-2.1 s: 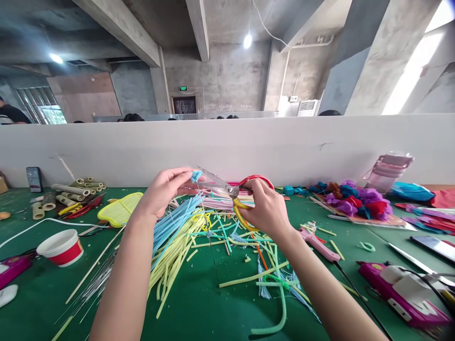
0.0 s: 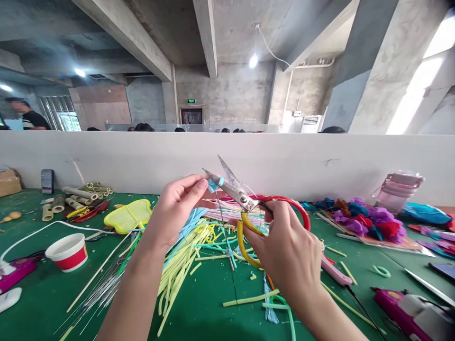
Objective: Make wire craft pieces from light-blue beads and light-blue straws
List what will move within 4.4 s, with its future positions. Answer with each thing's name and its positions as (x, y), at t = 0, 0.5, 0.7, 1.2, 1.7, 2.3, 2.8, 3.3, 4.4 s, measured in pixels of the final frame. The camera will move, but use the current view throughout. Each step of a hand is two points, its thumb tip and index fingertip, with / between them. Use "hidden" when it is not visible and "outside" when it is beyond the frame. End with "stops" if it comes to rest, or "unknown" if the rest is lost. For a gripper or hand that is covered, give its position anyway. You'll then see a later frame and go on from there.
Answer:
wire craft piece with light-blue beads: (214, 185) (213, 184) (212, 183) (210, 184) (221, 196) (242, 212) (242, 213) (238, 209) (255, 186)
scissors with red and yellow handles: (252, 206) (246, 196) (243, 196) (255, 189) (252, 265) (268, 266) stops
left hand: (214, 180)/(220, 176) (214, 182)/(219, 185) (213, 181)/(214, 186) (211, 180)/(215, 180) (219, 191)/(224, 186) (237, 209)/(238, 207) (239, 209)/(241, 209) (235, 203)/(235, 201) (251, 202)/(251, 196)
right hand: (246, 216)/(263, 212) (248, 204)/(255, 198) (244, 202)/(253, 201) (246, 191)/(261, 202) (247, 248)/(253, 250) (251, 213)/(249, 219) (250, 216)/(250, 218) (247, 207)/(243, 213) (267, 188)/(259, 199)

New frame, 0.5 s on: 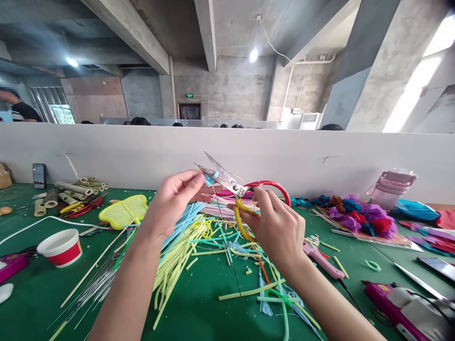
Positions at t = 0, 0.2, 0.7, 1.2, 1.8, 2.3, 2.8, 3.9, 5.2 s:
wire craft piece with light-blue beads: (210, 179) (209, 179) (207, 179) (218, 191) (239, 209) (239, 210) (235, 205) (253, 182) (223, 181)
scissors with red and yellow handles: (244, 192) (241, 192) (253, 186) (248, 260) (265, 262) (265, 262) (265, 262) (265, 262) (248, 229)
left hand: (210, 177)/(216, 181) (209, 176)/(211, 182) (208, 175)/(212, 176) (215, 187)/(222, 182) (234, 205)/(235, 203) (236, 205)/(238, 205) (232, 199)/(232, 197) (248, 198)/(249, 192) (210, 188)/(218, 183)
right hand: (246, 200)/(252, 194) (241, 198)/(251, 197) (244, 188)/(258, 198) (243, 244)/(249, 246) (248, 210)/(246, 215) (247, 212)/(247, 214) (244, 203)/(240, 209) (266, 184)/(257, 195) (250, 234)/(246, 225)

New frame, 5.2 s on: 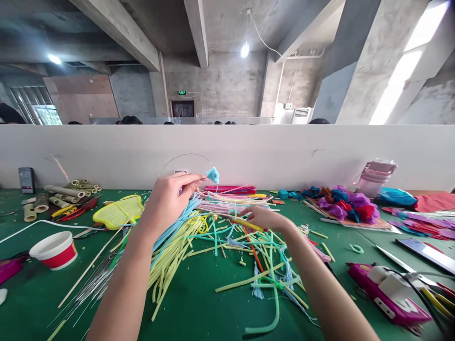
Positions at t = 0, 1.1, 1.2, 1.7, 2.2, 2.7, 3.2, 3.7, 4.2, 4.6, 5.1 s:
wire craft piece with light-blue beads: (213, 175) (207, 172) (208, 172) (212, 170) (213, 177) (217, 178) (215, 170) (213, 179) (206, 180) (204, 189) (207, 188)
scissors with red and yellow handles: (240, 221) (245, 188) (243, 189) (247, 186) (248, 185) (256, 176) (259, 168) (259, 172) (243, 166) (229, 169) (235, 173)
left hand: (200, 182)/(207, 177) (203, 182)/(204, 168) (205, 183)/(205, 178) (210, 185)/(210, 186) (213, 190)/(211, 198) (217, 192)/(218, 199) (191, 193)/(184, 163) (192, 184)/(209, 176) (181, 186)/(208, 176) (172, 189)/(202, 185) (177, 181)/(208, 183)
right hand: (242, 226)/(239, 218) (251, 192)/(244, 180) (254, 192)/(245, 180) (252, 189)/(249, 177) (253, 187)/(249, 176) (261, 176)/(251, 167) (261, 176)/(256, 157) (269, 172)/(253, 161) (259, 150)/(251, 146) (247, 146)/(243, 159) (234, 162)/(249, 165)

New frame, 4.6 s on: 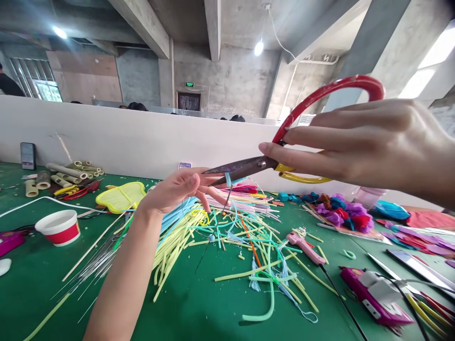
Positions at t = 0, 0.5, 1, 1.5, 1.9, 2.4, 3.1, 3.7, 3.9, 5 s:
wire craft piece with light-blue beads: (228, 180) (228, 180) (239, 177) (235, 175) (233, 172) (239, 172) (252, 180) (240, 191) (241, 190) (245, 188)
scissors with red and yellow handles: (274, 161) (270, 166) (270, 167) (263, 175) (264, 196) (248, 242) stops
left hand: (198, 176)/(225, 177) (201, 170)/(228, 175) (221, 182)/(232, 188) (221, 174)/(231, 183) (217, 169)/(227, 179) (219, 165)/(230, 179) (243, 179)/(244, 180) (235, 193)/(235, 197) (234, 194)/(234, 199) (240, 181)/(235, 193)
right hand: (306, 139)/(269, 155) (271, 155)/(271, 162) (263, 166)/(275, 169) (254, 190)/(259, 173) (248, 200)/(257, 198) (243, 191)/(230, 198) (260, 178)/(252, 177) (250, 189)/(241, 186) (252, 190)/(242, 188) (253, 185)/(249, 193)

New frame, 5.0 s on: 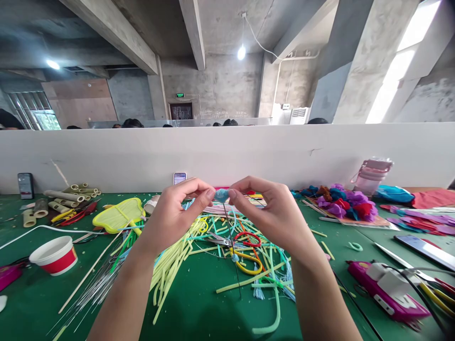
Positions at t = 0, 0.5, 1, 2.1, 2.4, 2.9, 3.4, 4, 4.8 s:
wire craft piece with light-blue beads: (222, 196) (233, 172) (237, 175) (223, 177) (224, 184) (236, 178) (215, 178) (191, 187) (192, 188)
left hand: (215, 191)/(215, 202) (215, 188)/(222, 189) (216, 191)/(228, 201) (223, 196)/(219, 206) (225, 199)/(216, 213) (219, 195)/(224, 194) (218, 193)/(218, 195) (217, 184)/(210, 184) (219, 189)/(212, 194)
right hand: (229, 193)/(227, 200) (242, 169)/(238, 178) (238, 170)/(230, 169) (228, 176)/(224, 185) (225, 177)/(225, 191) (237, 170)/(235, 180) (241, 166)/(227, 179) (256, 165)/(219, 169) (264, 163)/(237, 180)

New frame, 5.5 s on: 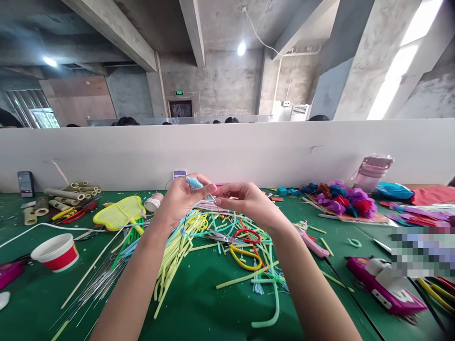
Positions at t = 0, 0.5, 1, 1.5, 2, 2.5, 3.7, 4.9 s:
wire craft piece with light-blue beads: (195, 185) (208, 186) (218, 307) (236, 325) (218, 305) (218, 306) (202, 162) (227, 180)
short light-blue straw: (233, 218) (233, 218) (233, 218) (233, 218) (233, 215) (233, 213) (251, 157) (250, 187)
left hand: (222, 185)/(213, 191) (207, 199)/(208, 206) (241, 279)/(242, 259) outside/(254, 326) (248, 315)/(243, 307) (232, 326)/(234, 307) (219, 194)/(220, 196) (216, 197)/(223, 198)
right hand: (213, 199)/(209, 197) (227, 195)/(229, 200) (234, 197)/(235, 204) (247, 200)/(239, 201) unknown

